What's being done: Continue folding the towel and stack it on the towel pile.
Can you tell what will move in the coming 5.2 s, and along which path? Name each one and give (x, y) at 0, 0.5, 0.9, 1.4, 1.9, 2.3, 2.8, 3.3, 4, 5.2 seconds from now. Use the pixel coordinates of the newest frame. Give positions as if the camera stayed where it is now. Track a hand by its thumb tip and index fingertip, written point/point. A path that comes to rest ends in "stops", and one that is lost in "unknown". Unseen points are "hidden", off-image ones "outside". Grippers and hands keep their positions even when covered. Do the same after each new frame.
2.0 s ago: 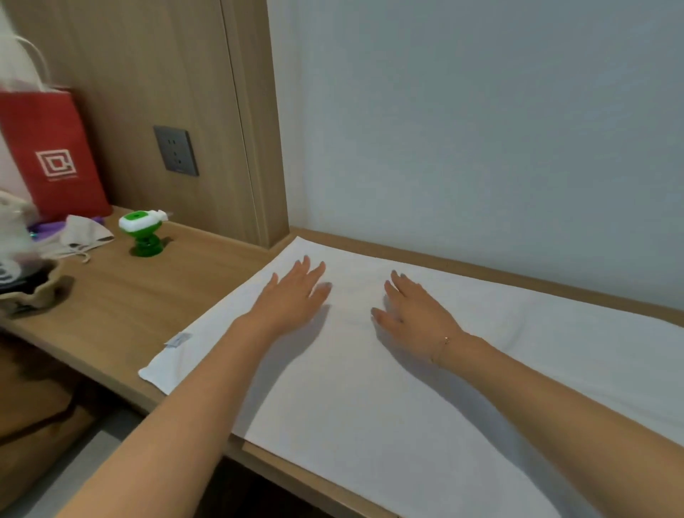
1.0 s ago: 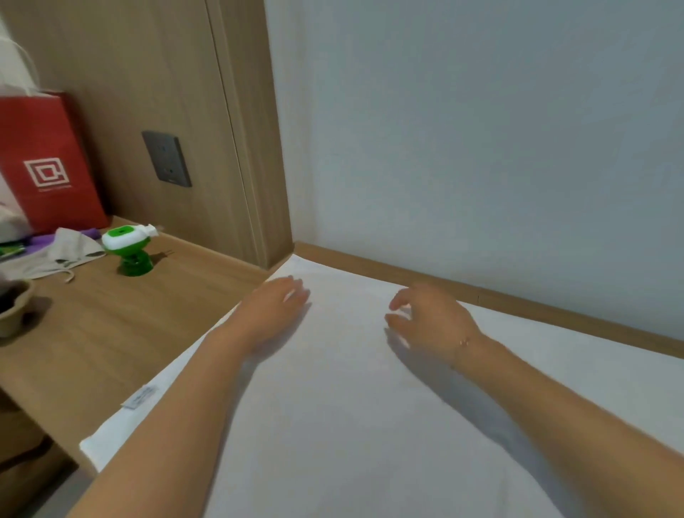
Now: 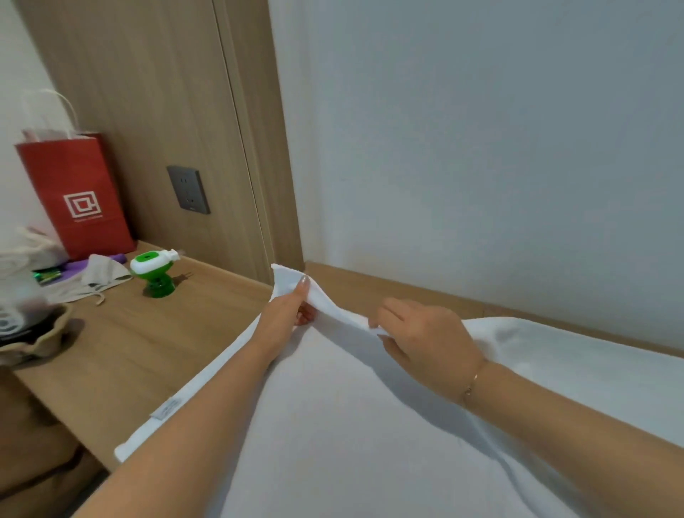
white towel: (454, 433) (470, 490) outside outside (501, 467) outside (487, 513) (483, 512) (513, 488) (458, 448)
left hand: (305, 276)/(314, 312) (294, 284)/(291, 280) (226, 292)/(235, 282) (140, 432)/(144, 429) (204, 462)/(202, 461) (192, 473)/(196, 493) (200, 482)/(197, 495) (192, 490)/(172, 506) (305, 429)/(293, 380) outside
right hand: (396, 340)/(384, 330) (390, 378)/(369, 360) (453, 443)/(430, 443) outside (457, 514)/(439, 490) outside/(339, 516) outside outside (356, 500)/(348, 429) outside

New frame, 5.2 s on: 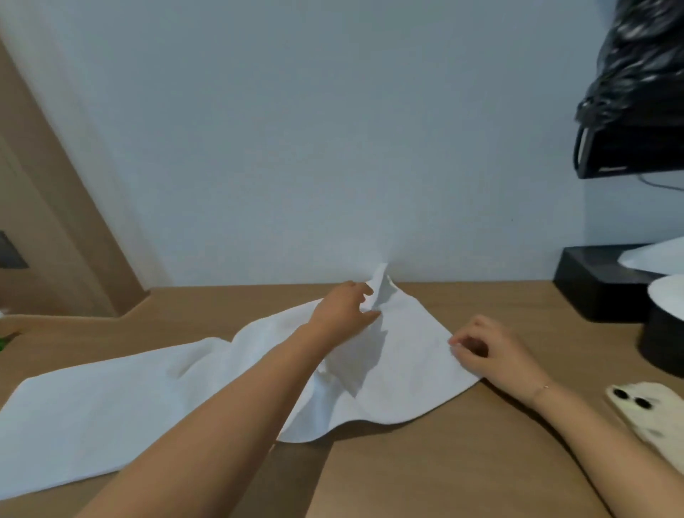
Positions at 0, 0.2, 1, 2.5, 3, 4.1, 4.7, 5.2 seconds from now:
white towel: (219, 379) (238, 363) (266, 386) (279, 401) (256, 403) (246, 403) (223, 425) (236, 402)
left hand: (377, 311)/(369, 294) (385, 305)/(368, 297) (455, 374)/(459, 372) (439, 380)/(447, 365) (206, 376)/(184, 358) (244, 414)/(253, 409) (241, 445)/(247, 443) (231, 340)/(211, 356)
right hand: (453, 349)/(448, 348) (453, 348)/(452, 345) (465, 317)/(464, 353) (480, 334)/(478, 328) (383, 350)/(385, 322) (354, 399)/(354, 392) (345, 408)/(349, 410) (340, 371)/(347, 330)

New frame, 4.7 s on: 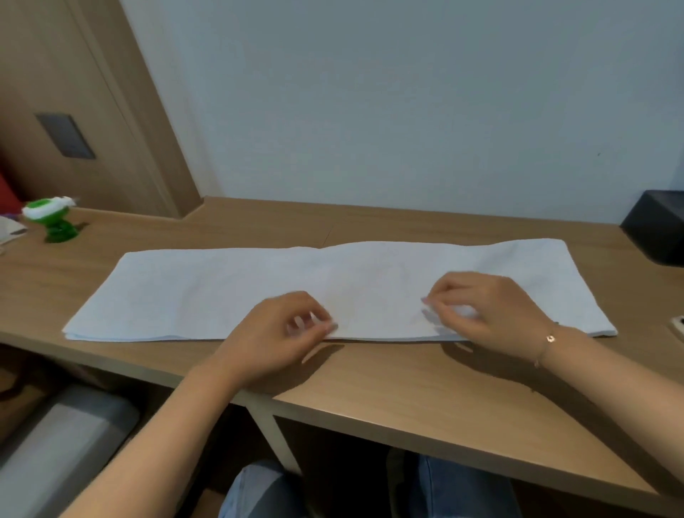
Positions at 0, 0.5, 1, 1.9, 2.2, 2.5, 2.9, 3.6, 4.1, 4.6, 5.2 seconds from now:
white towel: (342, 290) (358, 271) (358, 271) (358, 271) (358, 271) (358, 271) (358, 271) (358, 271) (358, 271) (221, 262) (207, 260)
left hand: (332, 322)/(333, 324) (297, 246)/(279, 258) (367, 247)/(360, 234) (466, 282)/(460, 254) (468, 284)/(460, 255) (435, 258)/(447, 246) (291, 271)/(290, 250) (202, 265)/(196, 247) (163, 258)/(150, 249) (83, 297)/(81, 307) (85, 259)/(94, 272)
right hand: (429, 302)/(424, 308) (411, 279)/(412, 247) (419, 268)/(422, 244) (532, 263)/(532, 235) (521, 287)/(530, 257) (530, 277)/(529, 249) (314, 267)/(321, 248) (224, 263)/(235, 239) (224, 271)/(246, 242) (148, 307)/(160, 272) (188, 274)/(183, 271)

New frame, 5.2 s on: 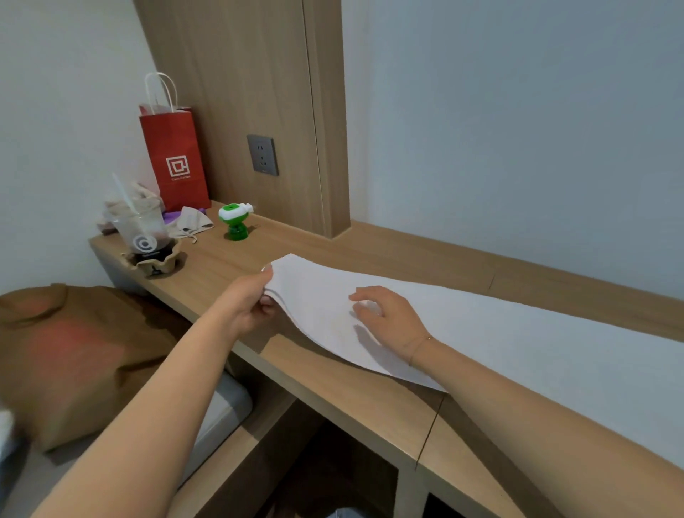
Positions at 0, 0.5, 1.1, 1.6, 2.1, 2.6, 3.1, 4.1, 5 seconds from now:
white towel: (481, 336) (584, 381) (558, 357) (640, 346) outside outside outside outside outside
left hand: (272, 268)/(279, 283) (525, 239)/(515, 253) outside/(672, 426) (629, 414)/(673, 399) (574, 428)/(601, 416) (551, 419)/(564, 399) (565, 419)/(541, 407) (572, 426)/(561, 410) (681, 347)/(655, 314)
right hand: (356, 304)/(349, 298) (640, 318)/(621, 327) (669, 342)/(676, 379) outside outside outside outside outside outside

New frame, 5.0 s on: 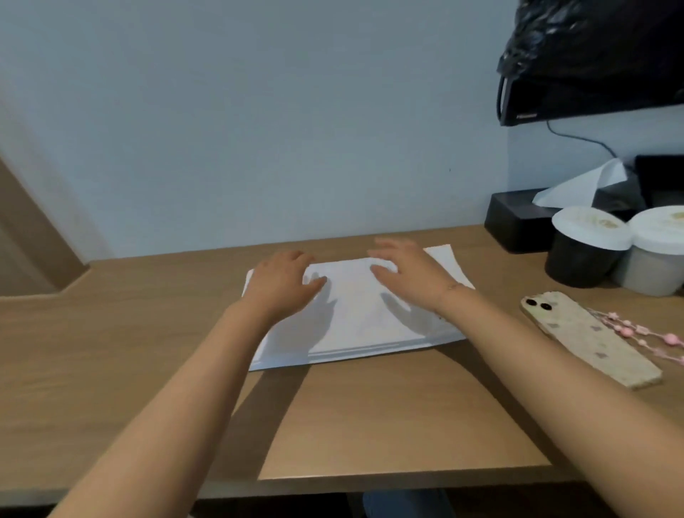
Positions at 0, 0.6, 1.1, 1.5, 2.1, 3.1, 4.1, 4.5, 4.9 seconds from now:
white towel: (358, 310) (358, 310) (358, 310) (358, 310) (358, 310) (346, 308) (337, 331) stops
left hand: (321, 274)/(313, 256) (310, 295)/(303, 273) (397, 279)/(388, 259) (276, 294)/(267, 276) (268, 294)/(263, 275) (326, 302)/(315, 277) (237, 331)/(248, 322) (214, 345)/(227, 342) (212, 339)/(223, 334)
right hand: (373, 262)/(368, 247) (406, 277)/(416, 252) (411, 273)/(414, 250) (408, 276)/(413, 252) (325, 268)/(335, 247) (397, 265)/(399, 248) (354, 293)/(351, 277) (260, 438)/(259, 372) (271, 437)/(273, 375)

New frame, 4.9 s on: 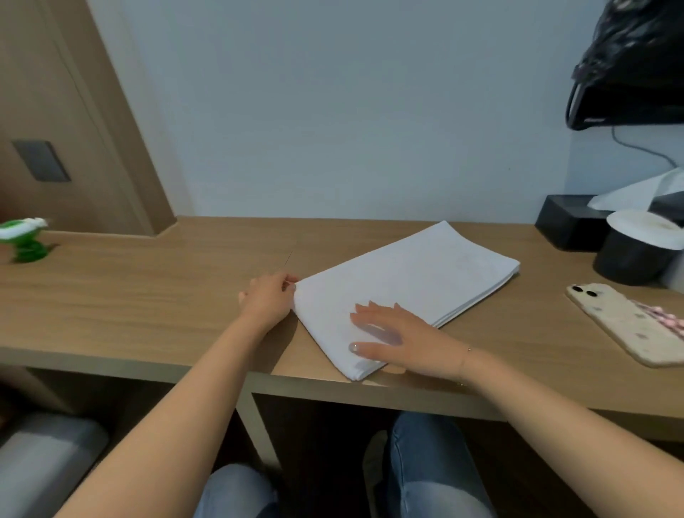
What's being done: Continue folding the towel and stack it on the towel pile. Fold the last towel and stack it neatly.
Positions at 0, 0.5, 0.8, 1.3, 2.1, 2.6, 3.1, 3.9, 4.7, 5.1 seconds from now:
white towel: (404, 288) (404, 288) (403, 286) (367, 285) (305, 209) (237, 166) outside outside hidden hidden
left hand: (291, 281)/(297, 280) (491, 264)/(484, 255) (506, 265)/(492, 255) (463, 269)/(450, 277) (271, 93)/(275, 107) (184, 88)/(188, 105) outside outside unknown
right hand: (352, 345)/(346, 310) (540, 271)/(528, 260) (544, 276)/(529, 264) (538, 278)/(527, 262) (360, 151)/(368, 140) (272, 100)/(291, 100) outside outside unknown

